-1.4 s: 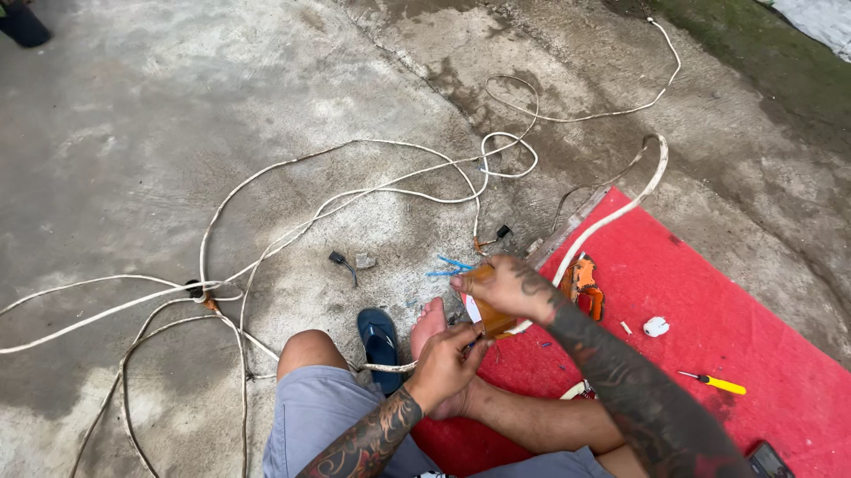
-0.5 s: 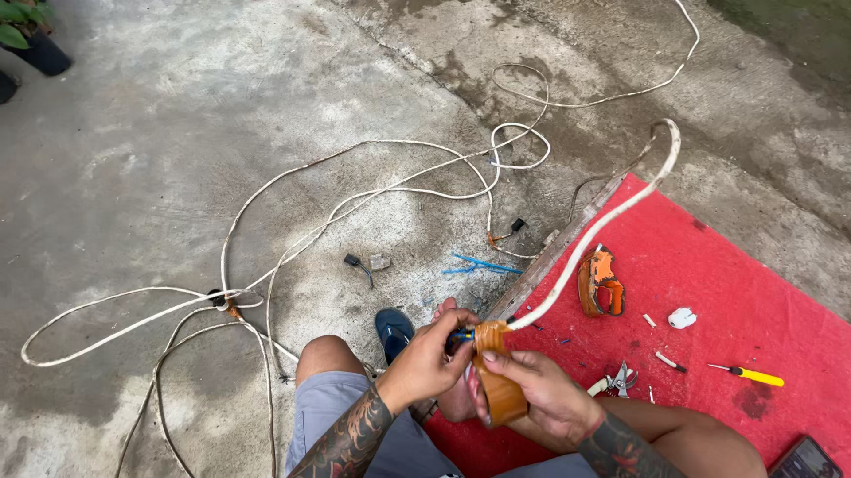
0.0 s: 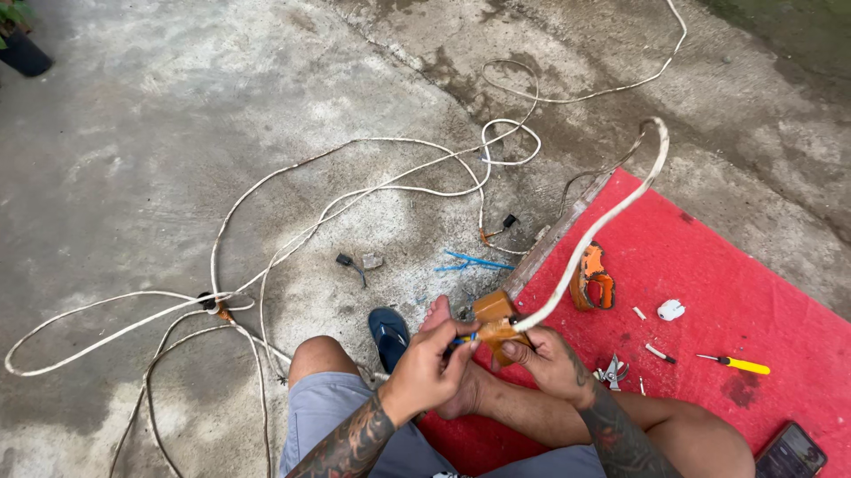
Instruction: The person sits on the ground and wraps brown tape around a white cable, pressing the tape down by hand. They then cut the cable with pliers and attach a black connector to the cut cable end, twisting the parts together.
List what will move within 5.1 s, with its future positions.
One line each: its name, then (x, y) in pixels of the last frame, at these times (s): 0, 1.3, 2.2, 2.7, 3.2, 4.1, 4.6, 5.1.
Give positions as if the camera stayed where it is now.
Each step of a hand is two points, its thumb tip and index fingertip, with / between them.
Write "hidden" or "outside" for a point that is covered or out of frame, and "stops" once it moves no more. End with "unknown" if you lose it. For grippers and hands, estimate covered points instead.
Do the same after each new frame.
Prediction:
roll of brown tape: (495, 313) (507, 333) (488, 336) (452, 296) (512, 350) (459, 303) (447, 272) (520, 352)
long white cable: (516, 328) (545, 292) (515, 358) (479, 335) (503, 303) (486, 327) (505, 306) (527, 302)
left hand: (470, 347)/(473, 329) (469, 363)/(494, 346) (469, 376)/(480, 357) (439, 347)/(452, 334) (463, 335)/(467, 338) (454, 303)/(469, 319) (462, 307)/(469, 297) (478, 358)/(501, 347)
right hand: (503, 344)/(488, 338) (502, 305)/(497, 316) (510, 368)/(497, 359) (466, 329)/(462, 308) (533, 305)/(508, 321) (470, 340)/(466, 317) (505, 313)/(503, 294) (559, 308)/(520, 319)

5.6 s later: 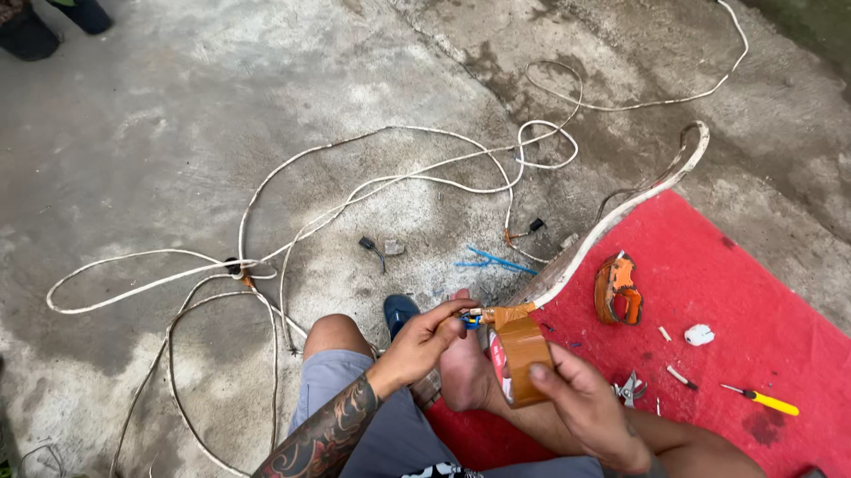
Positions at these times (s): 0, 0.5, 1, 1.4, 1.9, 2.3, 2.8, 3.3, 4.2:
roll of brown tape: (520, 362) (513, 309) (497, 279) (483, 268) (477, 265) (542, 377) (521, 392) (532, 405) (540, 409)
long white cable: (531, 307) (547, 323) (526, 301) (517, 301) (550, 274) (561, 317) (547, 329) (564, 351) (591, 358)
left hand: (463, 327)/(474, 311) (483, 335)/(483, 331) (491, 296)/(500, 305) (475, 277)/(488, 287) (476, 309)/(493, 301) (491, 373)/(514, 369) (479, 343)/(493, 332) (503, 360)/(516, 341) (535, 367)/(534, 354)
right hand: (534, 365)/(514, 344) (519, 343)/(515, 320) (507, 326)/(531, 300) (520, 306)/(515, 283) (554, 280)/(546, 260) (591, 324)/(542, 348) (528, 368)/(512, 367) (538, 374)/(517, 380) (541, 400)/(525, 389)

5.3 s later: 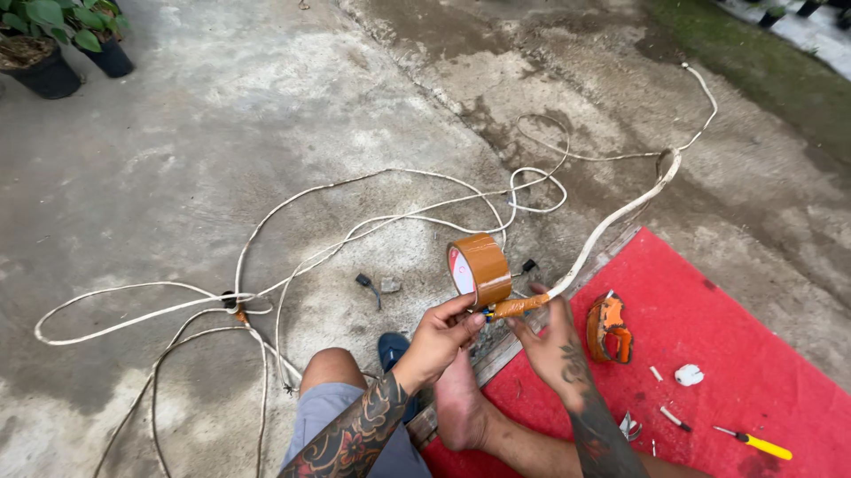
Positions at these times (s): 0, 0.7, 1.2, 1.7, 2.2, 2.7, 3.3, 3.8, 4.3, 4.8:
roll of brown tape: (479, 270) (535, 389) (508, 417) (526, 414) (517, 402) (509, 364) (469, 304) (498, 295) (561, 338) (548, 382)
long white cable: (541, 299) (571, 333) (545, 360) (550, 364) (557, 361) (556, 370) (524, 330) (556, 321) (595, 298) (582, 334)
left hand: (483, 320)/(487, 298) (500, 362)/(502, 368) (471, 383)/(478, 358) (495, 378)/(499, 366) (498, 377)/(496, 364) (487, 399)/(484, 371) (460, 351)/(467, 331) (502, 339)/(500, 326) (527, 334)/(537, 312) (514, 350)/(525, 340)
right hand: (515, 320)/(533, 292) (549, 353)/(531, 362) (514, 388)/(493, 395) (523, 373)/(508, 394) (521, 413)/(508, 408) (520, 408)/(514, 384) (491, 335)/(482, 322) (522, 323)/(514, 301) (602, 322)/(588, 313) (556, 356)/(542, 357)

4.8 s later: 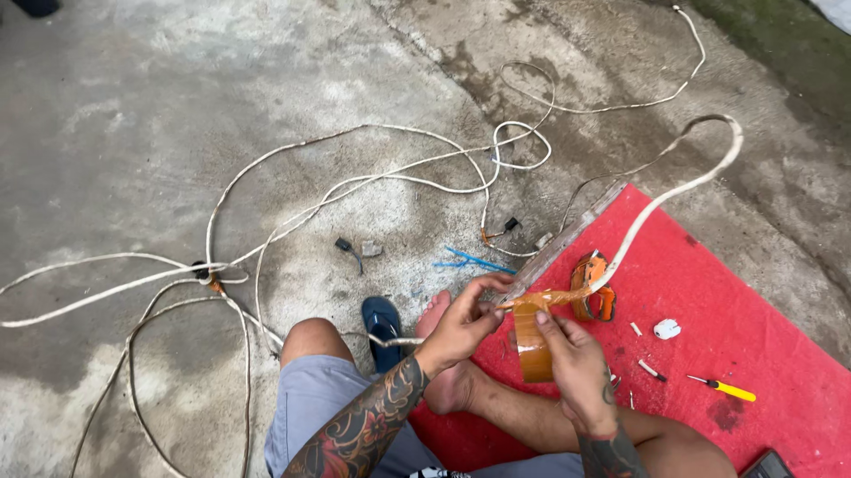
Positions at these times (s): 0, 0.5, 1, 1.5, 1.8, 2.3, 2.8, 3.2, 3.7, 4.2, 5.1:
roll of brown tape: (533, 344) (509, 295) (489, 290) (479, 254) (487, 279) (493, 278) (544, 342) (551, 335) (547, 358) (515, 286) (505, 320)
long white cable: (568, 296) (540, 287) (531, 291) (535, 272) (543, 275) (571, 251) (582, 274) (589, 275) (589, 300) (576, 323) (571, 313)
left hand: (499, 314)/(511, 304) (497, 309)/(489, 292) (480, 279)/(485, 297) (482, 291)/(497, 282) (509, 323)/(514, 308) (503, 328)/(509, 309) (511, 357)/(517, 351) (489, 314)/(490, 301) (519, 312)/(526, 305) (518, 335)/(505, 326) (479, 340)/(488, 339)
right hand: (542, 318)/(527, 319) (523, 318)/(512, 303) (511, 318)/(536, 307) (533, 283)/(537, 255) (547, 285)/(544, 257) (561, 265)/(569, 244) (579, 322)/(560, 313) (559, 312)/(541, 313) (545, 342)/(534, 344) (520, 327)/(521, 303) (510, 331)/(504, 326)

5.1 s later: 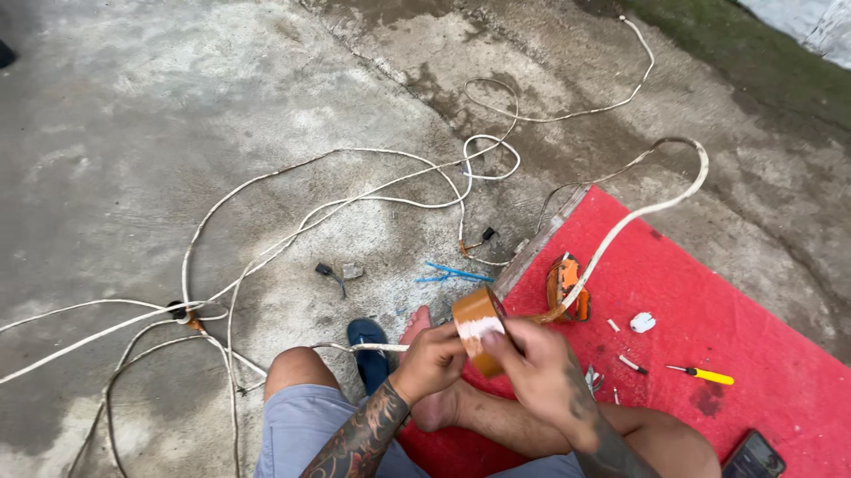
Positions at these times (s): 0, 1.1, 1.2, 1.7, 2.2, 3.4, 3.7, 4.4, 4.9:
roll of brown tape: (481, 331) (490, 317) (490, 307) (450, 284) (464, 308) (475, 316) (484, 317) (437, 289) (477, 347)
long white cable: (548, 316) (528, 344) (531, 344) (505, 329) (513, 301) (500, 349) (502, 360) (464, 327) (519, 311)
left hand: (461, 353)/(470, 350) (487, 375)/(479, 349) (489, 365)/(468, 346) (455, 356)/(454, 349) (449, 318)/(461, 308) (457, 368)/(452, 359) (457, 388)/(452, 359) (444, 341)/(447, 321) (429, 357)/(427, 322)
right hand: (486, 340)/(482, 336) (510, 364)/(508, 346) (503, 352)/(503, 337) (462, 316)/(469, 308) (519, 317)/(513, 309) (486, 351)/(480, 337) (482, 354)/(482, 343) (490, 330)/(494, 312) (496, 327)/(474, 320)

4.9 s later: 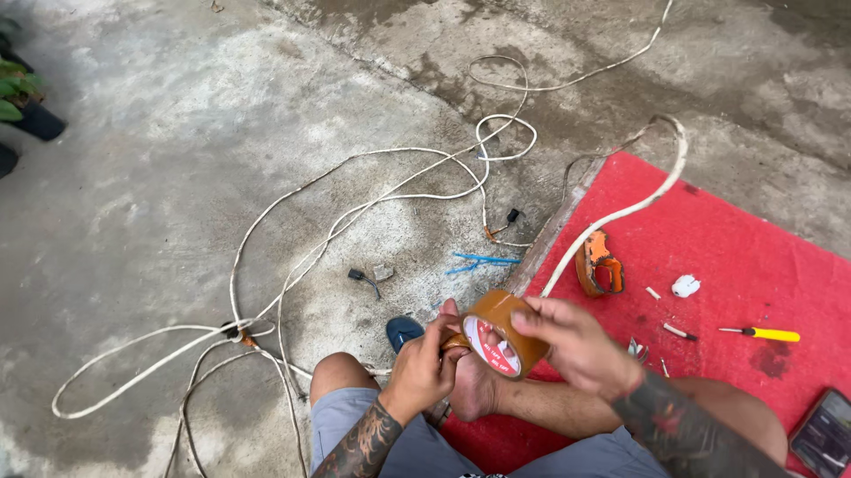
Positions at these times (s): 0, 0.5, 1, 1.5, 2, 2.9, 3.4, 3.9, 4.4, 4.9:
roll of brown tape: (505, 333) (491, 369) (482, 311) (477, 293) (490, 289) (518, 380) (524, 427) (505, 374) (531, 325) (505, 336)
long white cable: (545, 292) (498, 320) (493, 352) (495, 331) (522, 315) (502, 342) (514, 398) (512, 358) (527, 304) (505, 328)
pliers with cream handles: (634, 351) (634, 351) (634, 351) (634, 351) (634, 351) (634, 351) (634, 351) (634, 351) (623, 347) (568, 343)
left hand: (461, 348)/(453, 314) (444, 347)/(460, 316) (464, 375)/(469, 348) (480, 348)/(474, 338) (481, 339)/(489, 319) (480, 343)/(473, 324) (508, 414)/(499, 406) (505, 370)/(497, 358) (524, 319)/(507, 307) (506, 343)/(499, 315)
right hand: (521, 311)/(500, 307) (487, 348)/(478, 368) (495, 351)/(481, 339) (492, 327)/(487, 321) (544, 313)/(548, 280) (509, 370)/(496, 370) (509, 427)/(498, 414) (525, 382)/(527, 357) (572, 354)/(597, 357) (556, 353)/(556, 358)

